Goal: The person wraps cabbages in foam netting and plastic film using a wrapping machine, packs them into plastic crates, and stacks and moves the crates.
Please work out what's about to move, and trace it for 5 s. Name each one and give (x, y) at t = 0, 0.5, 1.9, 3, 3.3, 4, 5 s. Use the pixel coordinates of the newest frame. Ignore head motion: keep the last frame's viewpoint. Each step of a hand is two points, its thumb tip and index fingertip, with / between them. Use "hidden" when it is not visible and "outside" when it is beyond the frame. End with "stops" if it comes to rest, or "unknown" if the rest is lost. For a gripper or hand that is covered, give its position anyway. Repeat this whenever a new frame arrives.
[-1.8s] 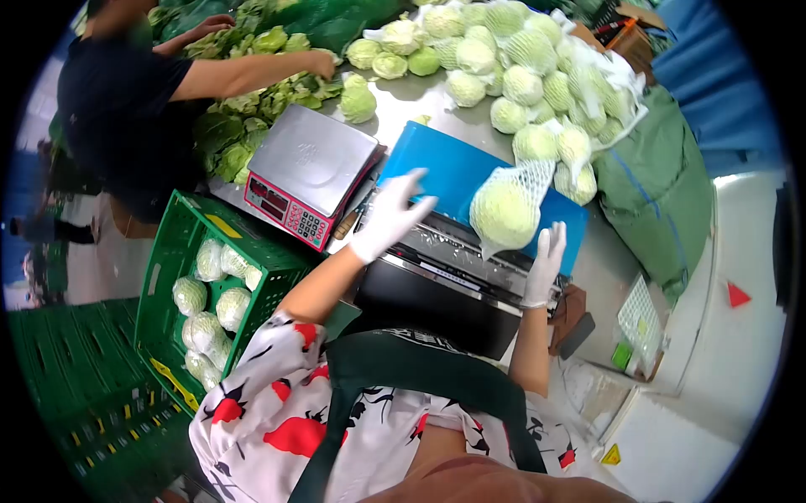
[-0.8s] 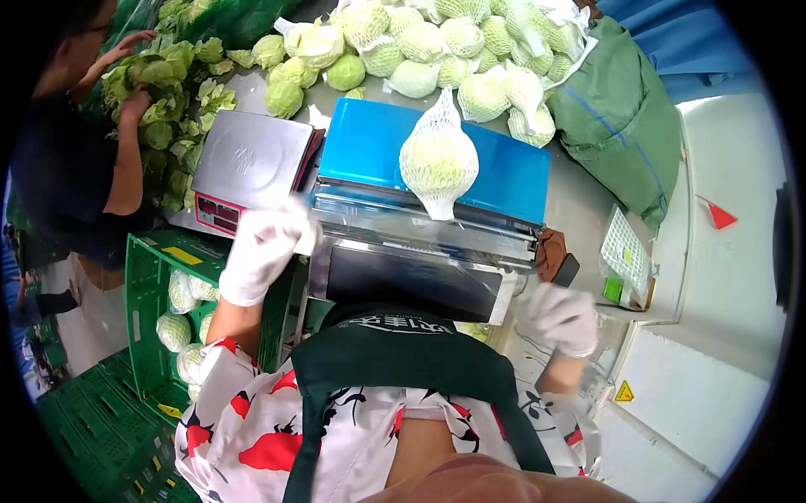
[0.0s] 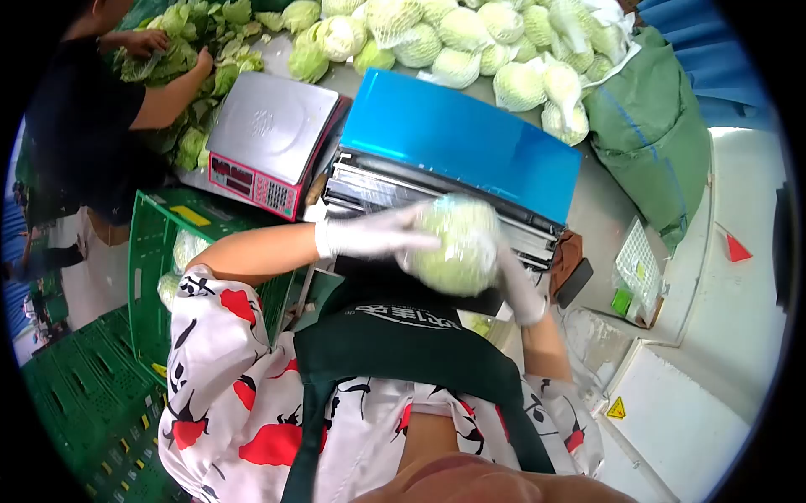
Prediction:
cabbage in white foam net: (455, 245) (423, 287) (430, 294) (173, 340) stops
clear plastic film sheet: (455, 239) (419, 279) hidden hidden hidden hidden hidden
left hand: (437, 247)/(446, 217) (397, 278)/(405, 285) (385, 283)/(397, 245) (190, 336)/(176, 331) (188, 331)/(180, 328) (187, 307)/(184, 312) (188, 306)/(184, 310)
right hand: (490, 244)/(471, 232) (462, 288)/(433, 293) (414, 243)/(406, 238) (239, 289)/(236, 289) (199, 310)/(196, 307) (215, 334)/(222, 318) (205, 334)/(209, 323)

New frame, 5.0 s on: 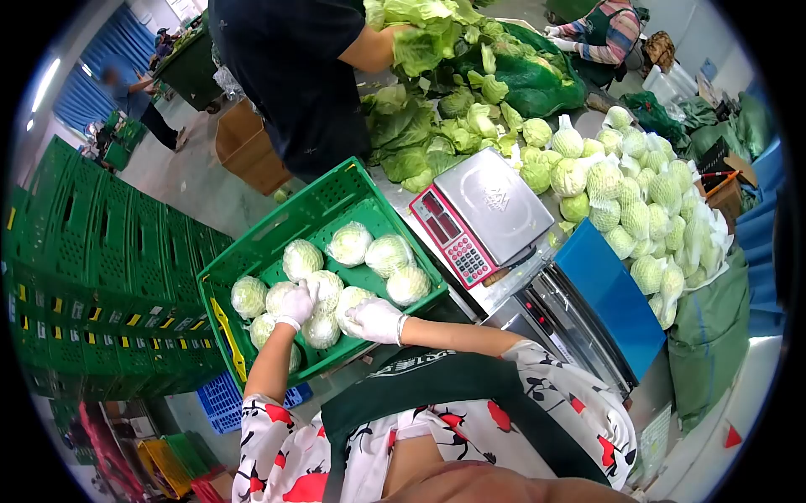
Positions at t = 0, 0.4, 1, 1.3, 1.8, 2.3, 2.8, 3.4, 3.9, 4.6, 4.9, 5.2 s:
green plastic crate: (321, 274) (321, 274) (321, 274) (321, 274) (321, 274) (321, 274) (321, 274) (320, 288) (323, 284) (314, 272) (323, 266) (321, 258)
left hand: (316, 286)/(301, 284) (316, 285)/(302, 283) (316, 285)/(302, 280) (316, 285)/(302, 279) (316, 286)/(302, 283) (316, 285)/(301, 283) (275, 305)/(266, 291) (230, 361)/(221, 359) (231, 359)/(224, 356) (240, 358)/(229, 352) (249, 357)/(232, 349) (240, 345)/(228, 338)
right hand: (349, 326)/(353, 319) (346, 320)/(349, 315) (346, 316)/(351, 315) (346, 317)/(350, 315) (344, 318)/(350, 316) (345, 320)/(348, 316) (346, 319)/(348, 315) (384, 243)/(384, 222) (402, 232)/(402, 217) (392, 222)/(394, 210) (402, 211)/(402, 199) (394, 202)/(394, 193)

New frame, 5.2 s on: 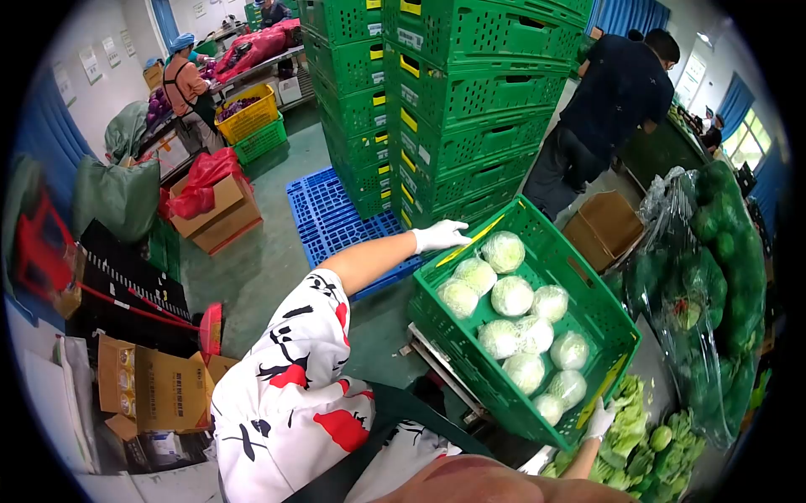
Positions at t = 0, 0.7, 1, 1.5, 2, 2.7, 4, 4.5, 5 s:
cabbage in white foam net: (502, 251) (524, 205) (541, 58) hidden hidden hidden hidden hidden hidden
green plastic crate: (526, 324) (541, 280) (584, 157) outside outside outside outside outside hidden
left hand: (468, 243)/(468, 227) (499, 174)/(494, 183) (472, 9)/(477, 22) outside outside outside outside outside outside
right hand: (600, 397)/(605, 394) (659, 350)/(656, 357) (763, 280)/(758, 283) unknown

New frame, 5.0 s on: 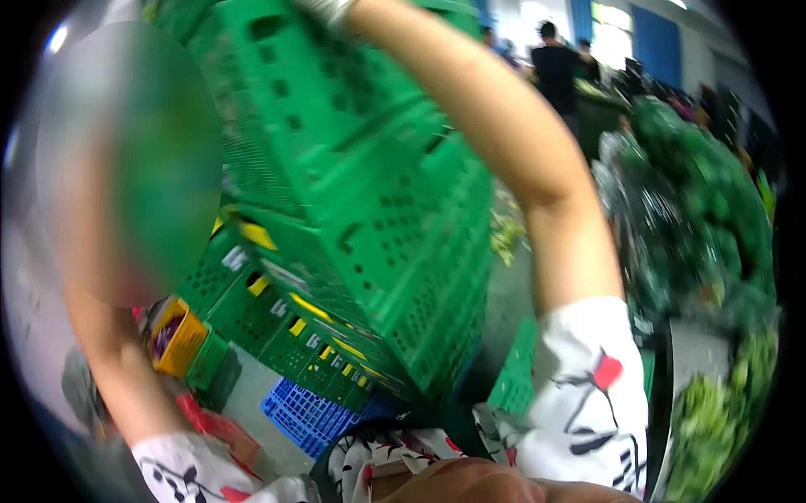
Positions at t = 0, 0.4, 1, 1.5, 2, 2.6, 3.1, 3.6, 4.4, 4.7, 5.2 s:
green plastic crate: (523, 371) (523, 371) (612, 391) (607, 405) (590, 480) outside outside hidden outside outside outside
left hand: (181, 17)/outside (348, 426)/(355, 396) (458, 407)/(449, 392) (474, 425)/(470, 418) (455, 482)/(450, 473) outside outside outside outside outside outside
right hand: outside (531, 303)/(548, 296) (584, 389)/(599, 375) (587, 407)/(602, 393) (577, 470)/(595, 453) outside outside outside outside outside unknown

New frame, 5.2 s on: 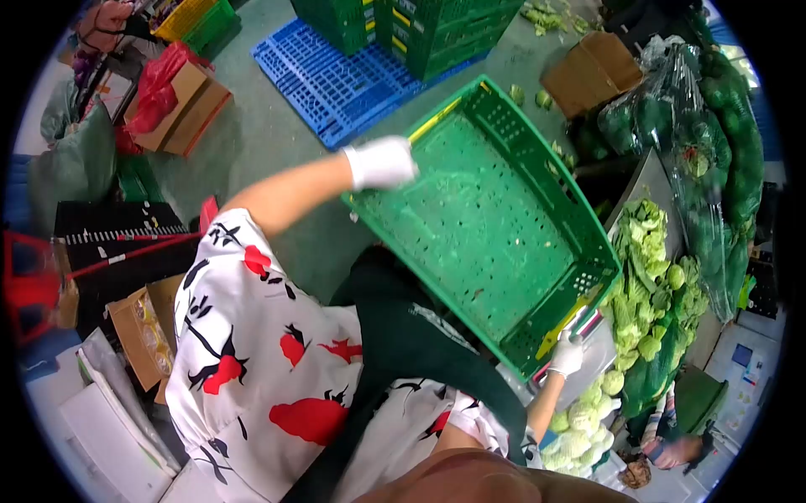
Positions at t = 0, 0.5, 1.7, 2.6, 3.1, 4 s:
green plastic crate: (485, 226) (488, 222) (500, 209) (501, 209) (538, 209) (538, 209)
left hand: (407, 179)/(394, 173) (379, 183)/(367, 163) (390, 164)/(381, 153) (395, 163)/(384, 137) (490, 333)/(516, 318) (557, 380)/(589, 373)
right hand: (566, 324)/(567, 334) (541, 348)/(546, 354) (555, 335)/(550, 342) (561, 338)/(554, 339) (484, 408)/(486, 400) (493, 439)/(494, 432)

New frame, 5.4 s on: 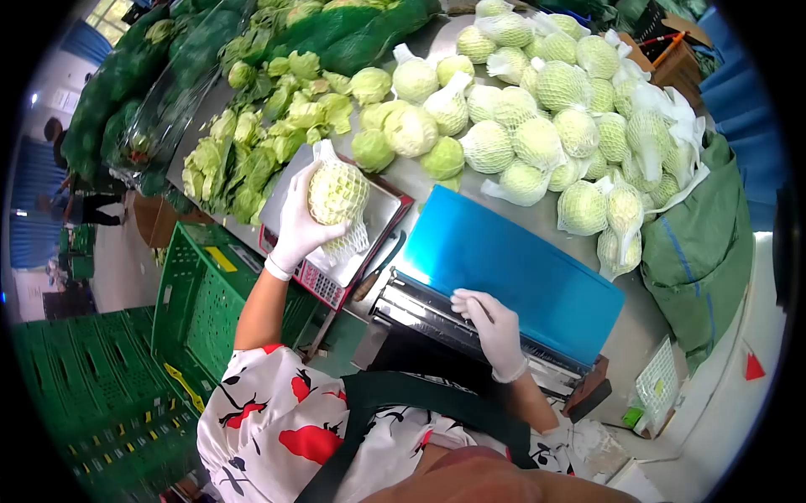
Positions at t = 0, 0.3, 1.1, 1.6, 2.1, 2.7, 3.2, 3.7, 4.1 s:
cabbage in white foam net: (338, 195) (402, 254) (525, 320) (525, 320) (526, 306) (437, 406) (430, 409) (419, 426) (393, 429)
clear plastic film sheet: hidden hidden (473, 366) (477, 455) (527, 329) (442, 409) (433, 421) (420, 430) (387, 441)
left hand: (348, 220)/(319, 163) (411, 296)/(382, 203) (417, 331)/(407, 295) (375, 422)/(401, 402) (508, 334)/(531, 261) (434, 390)/(441, 397) (384, 392)/(395, 379) (408, 410)/(415, 403) (406, 409)/(431, 406)
right hand: (469, 303)/(459, 295) (432, 250)/(461, 209) (538, 369)/(569, 374) (527, 487)/(525, 481) (527, 333)/(556, 278) (473, 400)/(445, 405) (495, 427)/(480, 432) (422, 408)/(407, 399) (436, 404)/(436, 390)

